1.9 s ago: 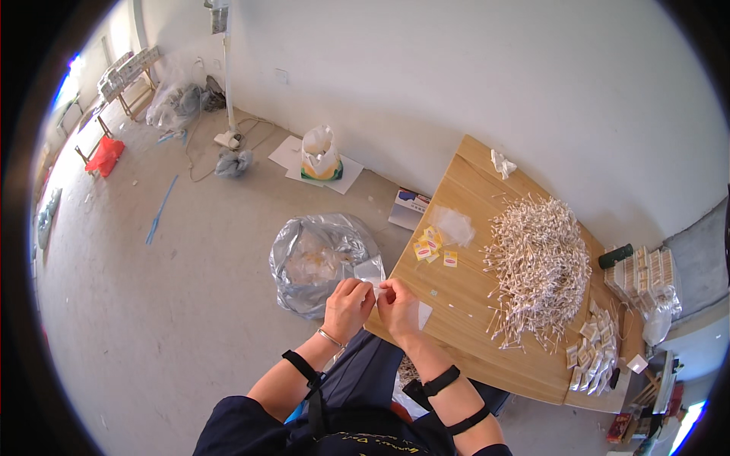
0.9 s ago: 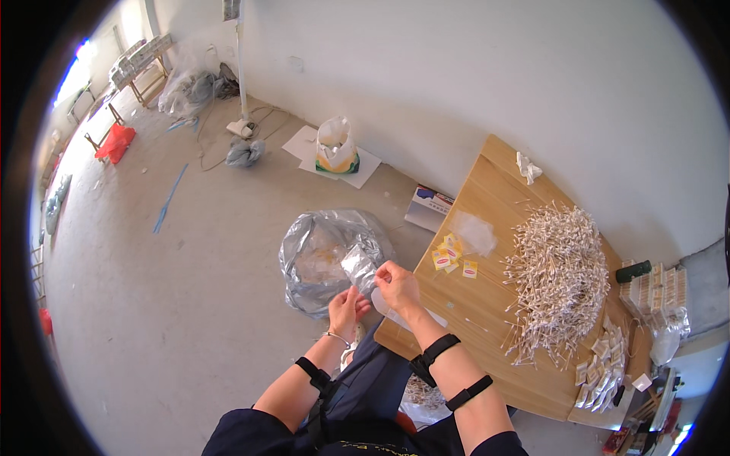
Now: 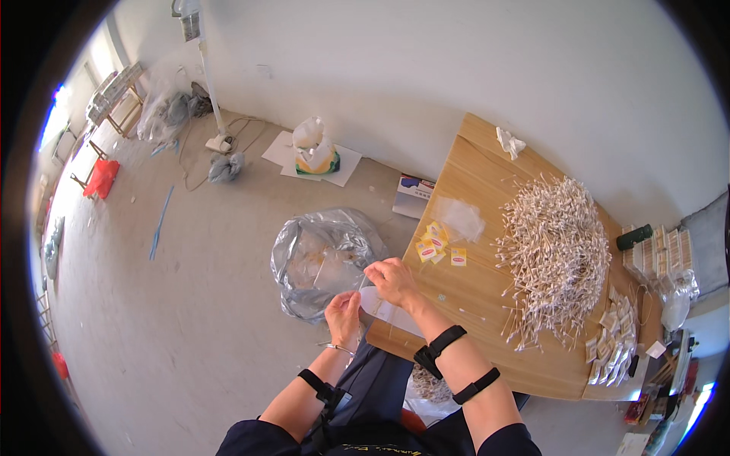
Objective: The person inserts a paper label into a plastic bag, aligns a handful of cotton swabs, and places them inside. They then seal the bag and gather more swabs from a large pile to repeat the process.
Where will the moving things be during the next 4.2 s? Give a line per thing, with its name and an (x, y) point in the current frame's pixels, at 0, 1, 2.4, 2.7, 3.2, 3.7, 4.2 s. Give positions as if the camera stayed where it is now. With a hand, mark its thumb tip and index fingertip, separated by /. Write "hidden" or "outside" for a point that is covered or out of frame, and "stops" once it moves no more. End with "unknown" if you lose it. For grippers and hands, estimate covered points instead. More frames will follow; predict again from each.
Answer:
small clear plastic bag: (340, 277) (349, 287) (354, 291) stops
left hand: (356, 294)/(357, 294) (358, 299)/(363, 302) (451, 332)/(456, 327) (457, 337)/(459, 335) (471, 309)/(475, 300) (458, 325)/(459, 320) (462, 336)/(466, 324)
right hand: (368, 271)/(369, 273) (378, 283)/(378, 284) (485, 333)/(498, 330) (482, 319)/(493, 314) (506, 324)/(509, 323) (507, 322)/(509, 321) (507, 315)/(510, 315)

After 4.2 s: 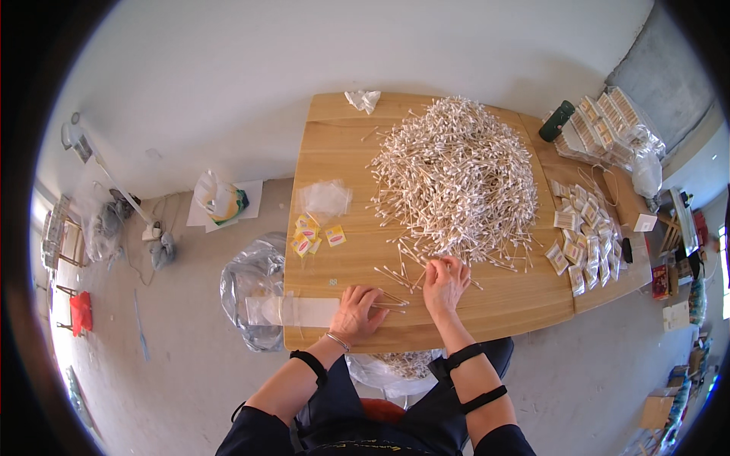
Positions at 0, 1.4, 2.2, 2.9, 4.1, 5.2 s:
handful of cotton swabs: (388, 302) (386, 299) (379, 295) (378, 297) (372, 297) (368, 297)
left hand: (384, 310)/(381, 296) (380, 307)/(375, 285) (382, 303)/(374, 279) (384, 313)/(376, 284) (351, 289)/(339, 272) (340, 284)/(347, 267)
right hand: (428, 268)/(431, 266) (406, 278)/(408, 270) (387, 288)/(384, 284) (411, 286)/(413, 271) (390, 279)/(389, 277) (359, 321)/(371, 283)

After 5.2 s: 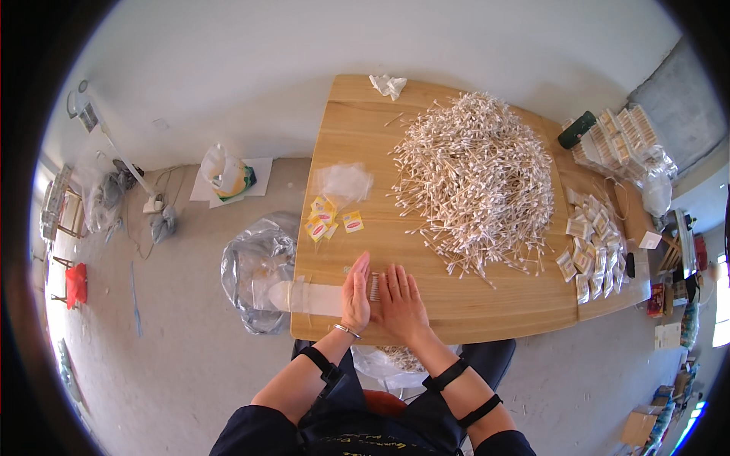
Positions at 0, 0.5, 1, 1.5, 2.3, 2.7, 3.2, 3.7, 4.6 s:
left hand: (355, 272)/(362, 254) (358, 270)/(365, 252) (361, 275)/(366, 257) (359, 275)/(367, 257) (353, 271)/(354, 255) (354, 269)/(355, 251) (359, 272)/(363, 255) (357, 275)/(363, 256) (385, 329)/(377, 296)
right hand: (369, 311)/(385, 273) (402, 274)/(403, 258) (410, 273)/(405, 256) (373, 312)/(391, 274) (399, 238)/(398, 237) (395, 275)/(388, 270) (399, 277)/(401, 255) (369, 312)/(390, 277) (373, 307)/(389, 271)

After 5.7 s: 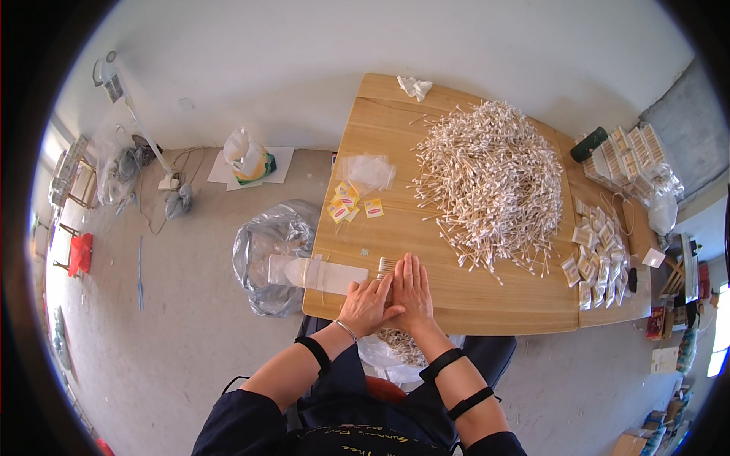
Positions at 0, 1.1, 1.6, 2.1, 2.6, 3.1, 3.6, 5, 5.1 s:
left hand: (406, 310)/(389, 273) (410, 299)/(391, 265) (400, 294)/(389, 265) (384, 291)/(384, 259) (384, 273)/(379, 255) (368, 270)/(367, 251) (361, 297)/(368, 280) (382, 262)/(379, 253) (377, 261)/(374, 251)
right hand: (385, 299)/(403, 261) (384, 296)/(401, 262) (380, 298)/(403, 261) (377, 304)/(402, 261) (373, 306)/(403, 266) (370, 306)/(400, 267) (368, 304)/(400, 266) stops

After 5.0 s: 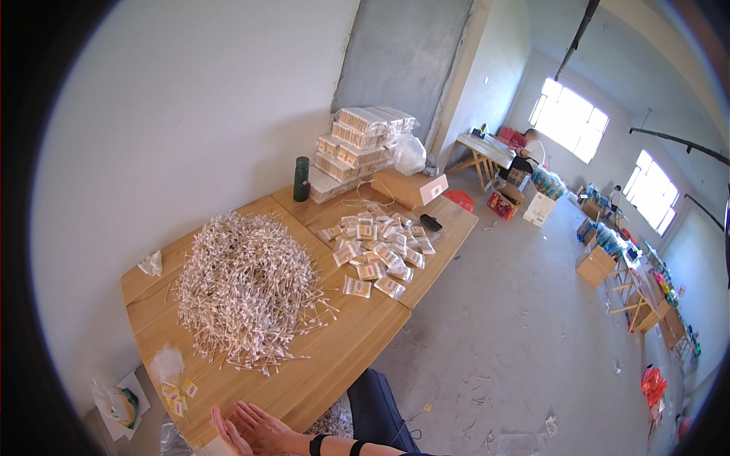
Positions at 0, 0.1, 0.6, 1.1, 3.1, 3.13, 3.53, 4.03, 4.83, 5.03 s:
handful of cotton swabs: hidden hidden hidden hidden (221, 453) (222, 453) (220, 453) outside outside outside
left hand: (230, 418)/(224, 413) (227, 421)/(220, 415) (220, 423)/(211, 410) (218, 426)/(212, 413) (205, 455)/(202, 442) outside/(201, 442) outside/(195, 445) outside outside outside
right hand: (250, 449)/(238, 413) (249, 452)/(236, 416) (246, 445)/(234, 417) (245, 444)/(233, 421) outside/(222, 442) outside/(222, 443) outside/(221, 444) outside/(216, 449) outside/(201, 455) outside

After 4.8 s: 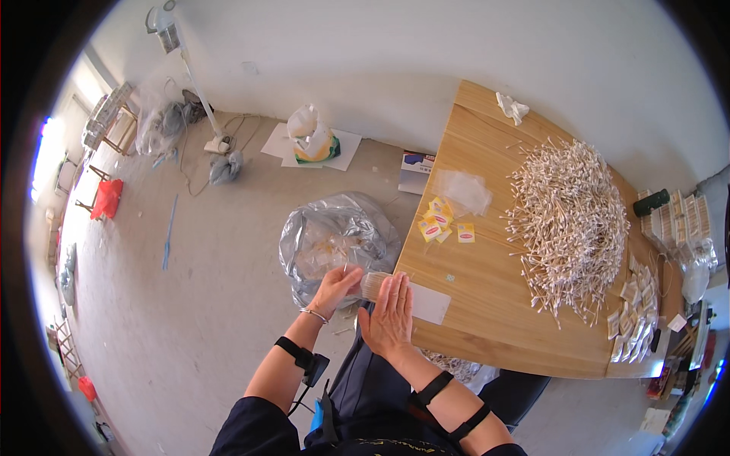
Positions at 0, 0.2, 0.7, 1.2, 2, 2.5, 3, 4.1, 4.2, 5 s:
small clear plastic bag: (362, 284) (365, 285) (372, 286) (384, 286) (384, 287) (384, 291) (382, 293) (387, 287) stops
yellow paper label: (430, 230) (430, 230) (430, 230) (430, 230) (430, 230) (430, 230) (430, 231) (401, 293) (402, 294) (390, 289)
left hand: (359, 272)/(362, 269) (371, 275)/(373, 274) stops
right hand: (361, 311)/(391, 278) (360, 310)/(387, 277) (362, 311)/(388, 277) (376, 312)/(408, 281) (372, 310)/(408, 278) (412, 267)/(432, 250) (428, 237)/(440, 226) (404, 284)/(404, 285) (405, 285)/(405, 286) (390, 282)/(394, 281)

